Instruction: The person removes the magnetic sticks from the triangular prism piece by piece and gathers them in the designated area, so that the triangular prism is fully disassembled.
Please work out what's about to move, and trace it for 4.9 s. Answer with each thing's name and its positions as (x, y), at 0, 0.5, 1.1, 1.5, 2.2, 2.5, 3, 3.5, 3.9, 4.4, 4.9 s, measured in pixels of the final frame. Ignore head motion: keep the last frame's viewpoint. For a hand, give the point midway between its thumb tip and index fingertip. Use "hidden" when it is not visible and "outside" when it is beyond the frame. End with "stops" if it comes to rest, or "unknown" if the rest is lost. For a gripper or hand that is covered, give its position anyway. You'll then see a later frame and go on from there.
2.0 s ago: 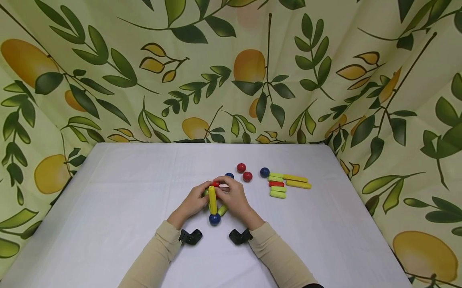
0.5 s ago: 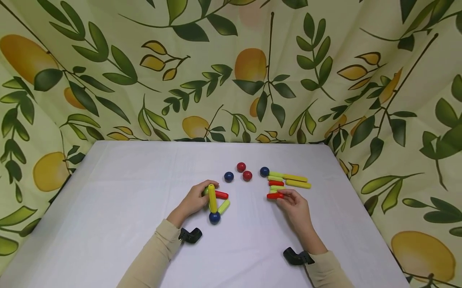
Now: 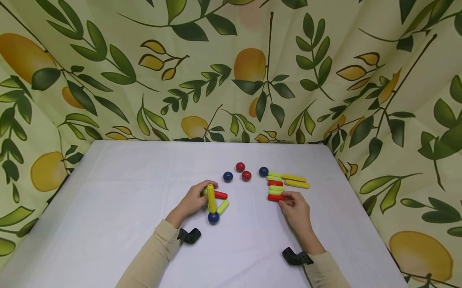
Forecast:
long yellow magnetic stick: (212, 198) (212, 198) (212, 198) (212, 198) (213, 200) (217, 199) (223, 190) (270, 179) (295, 185) (298, 188) (299, 189)
right hand: (284, 200) (285, 196) (248, 194) (222, 192) (212, 191) (218, 192) (231, 185) (281, 175) (306, 184) (310, 188) (313, 191)

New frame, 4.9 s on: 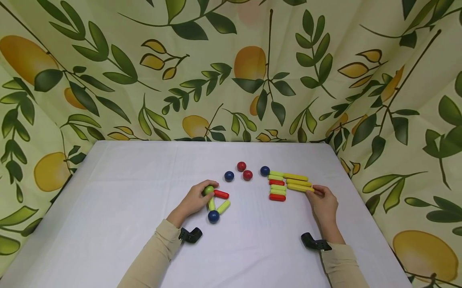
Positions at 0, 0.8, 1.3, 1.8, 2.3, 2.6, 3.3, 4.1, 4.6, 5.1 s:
short lime magnetic stick: (224, 206) (224, 206) (224, 206) (224, 206) (226, 210) (226, 211) (231, 201) (270, 199) (279, 203) (278, 202)
right hand: (315, 190) (302, 184) (250, 197) (228, 206) (229, 211) (229, 211) (235, 205) (275, 201) (286, 206) (287, 205)

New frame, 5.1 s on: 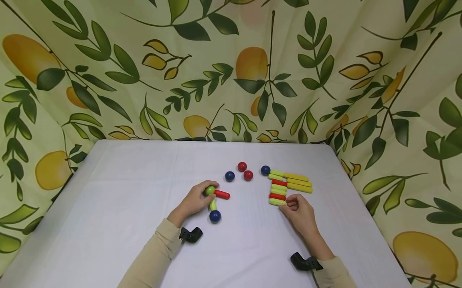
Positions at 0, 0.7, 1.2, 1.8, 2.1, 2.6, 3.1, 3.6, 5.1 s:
short red magnetic stick: (222, 194) (222, 194) (222, 194) (222, 194) (222, 194) (224, 192) (231, 186) (253, 195) (278, 208)
blue ball: (215, 216) (215, 216) (215, 216) (215, 216) (215, 216) (215, 216) (217, 216) (222, 207) (231, 198)
right hand: (287, 206) (280, 200) (246, 195) (226, 197) (226, 196) (228, 194) (234, 188) (259, 198) (240, 197)

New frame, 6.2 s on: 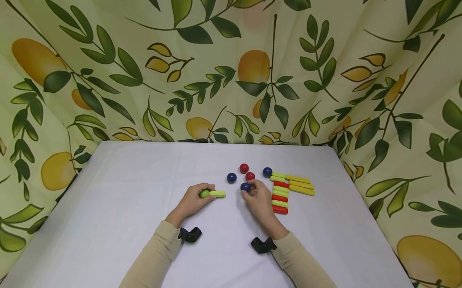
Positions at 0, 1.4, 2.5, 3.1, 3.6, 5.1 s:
blue ball: (246, 188) (236, 187) stops
short lime magnetic stick: (217, 194) (219, 195) (224, 199) (240, 194) (272, 210) (278, 216)
right hand: (246, 189) (241, 192) (229, 203) (247, 199) (280, 215) (284, 217)

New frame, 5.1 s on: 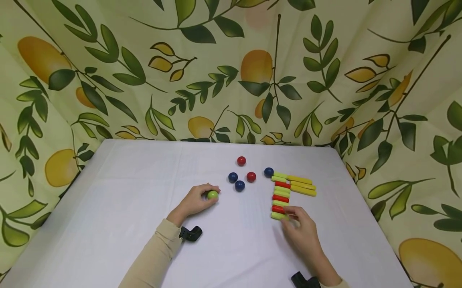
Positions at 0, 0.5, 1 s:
lime green ball: (213, 195) (213, 189) (217, 167)
left hand: (221, 197) (221, 189) (224, 167)
right hand: (284, 218) (255, 232) (255, 233)

